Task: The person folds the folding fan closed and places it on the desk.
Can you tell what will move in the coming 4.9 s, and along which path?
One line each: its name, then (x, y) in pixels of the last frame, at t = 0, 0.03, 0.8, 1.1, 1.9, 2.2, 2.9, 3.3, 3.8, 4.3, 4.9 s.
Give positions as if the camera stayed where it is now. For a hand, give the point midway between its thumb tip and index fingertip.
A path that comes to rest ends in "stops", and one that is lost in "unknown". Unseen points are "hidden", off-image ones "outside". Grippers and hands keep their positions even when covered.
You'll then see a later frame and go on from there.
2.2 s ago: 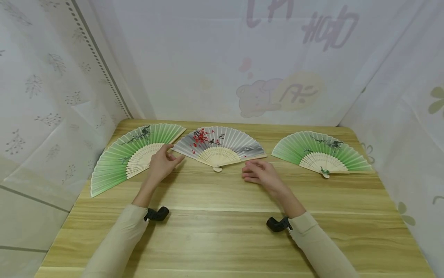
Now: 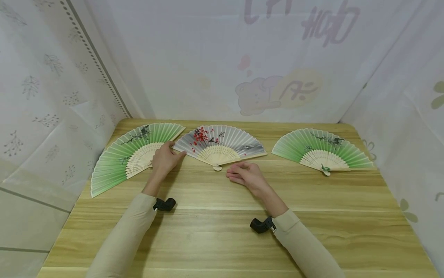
white-grey folding fan with red blossoms: (219, 145) (219, 145) (219, 145) (219, 145) (219, 146) (219, 146) (220, 143) (225, 140) (237, 135) (243, 136) (240, 138)
left hand: (172, 147) (172, 147) (173, 147) (173, 147) (173, 146) (173, 146) (174, 147) (177, 146) (184, 140) (188, 141) (184, 142)
right hand: (226, 168) (225, 168) (223, 167) (222, 166) (223, 166) (222, 164) (224, 163) (230, 160) (243, 156) (250, 159) (247, 162)

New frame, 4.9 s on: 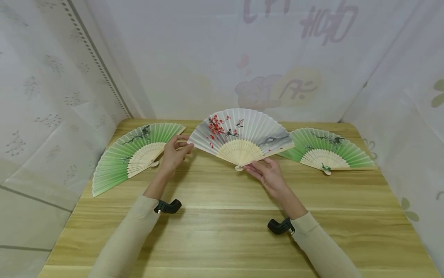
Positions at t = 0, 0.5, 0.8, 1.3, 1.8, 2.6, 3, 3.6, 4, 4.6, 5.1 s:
left hand: (185, 142) (185, 141) (184, 139) (183, 138) (184, 132) (186, 132) (189, 128) (194, 125) (197, 123) (201, 121) (204, 120)
right hand: (247, 161) (249, 160) (253, 157) (251, 157) (250, 153) (248, 151) (247, 151) (247, 151) (246, 151) (245, 151) (242, 152)

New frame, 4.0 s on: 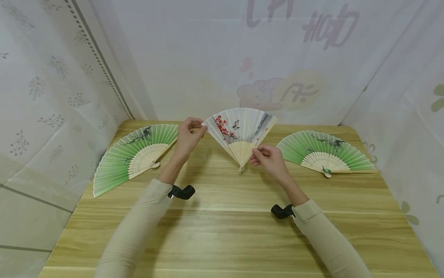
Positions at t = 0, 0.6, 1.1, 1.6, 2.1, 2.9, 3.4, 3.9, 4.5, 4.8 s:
white-grey folding fan with red blossoms: (241, 137) (240, 138) (239, 139) (239, 142) (238, 144) (237, 146) stops
left hand: (199, 125) (203, 123) (206, 122) (210, 123) (213, 122) (218, 122) (219, 124) (220, 128) stops
right hand: (247, 153) (246, 153) (244, 154) (241, 156) (239, 157) (237, 159) stops

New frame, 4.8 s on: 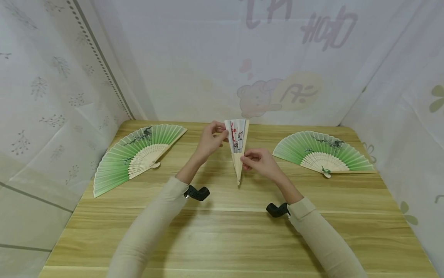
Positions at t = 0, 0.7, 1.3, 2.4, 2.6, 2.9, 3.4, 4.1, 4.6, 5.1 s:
left hand: (222, 130) (225, 134) (227, 133) (230, 140) (229, 140) (229, 140) (226, 141) (229, 143) (229, 154) (230, 156)

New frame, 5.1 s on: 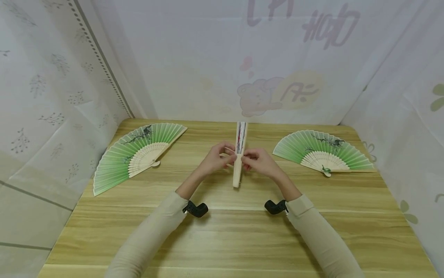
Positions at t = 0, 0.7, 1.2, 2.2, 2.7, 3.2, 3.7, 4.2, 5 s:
left hand: (231, 154) (230, 154) (229, 156) (228, 160) (229, 160) (228, 161) (228, 163) (229, 161) (230, 160)

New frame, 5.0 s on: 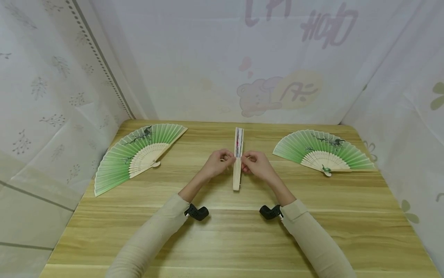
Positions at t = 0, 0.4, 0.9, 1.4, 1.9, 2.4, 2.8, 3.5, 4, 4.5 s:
left hand: (230, 160) (229, 161) (229, 163) (229, 165) (229, 167) (228, 168) (227, 168) (222, 168) (219, 165) (198, 160)
right hand: (235, 160) (234, 162) (234, 165) (234, 165) (234, 167) (233, 169) (233, 169) (240, 166) (244, 163) (232, 155)

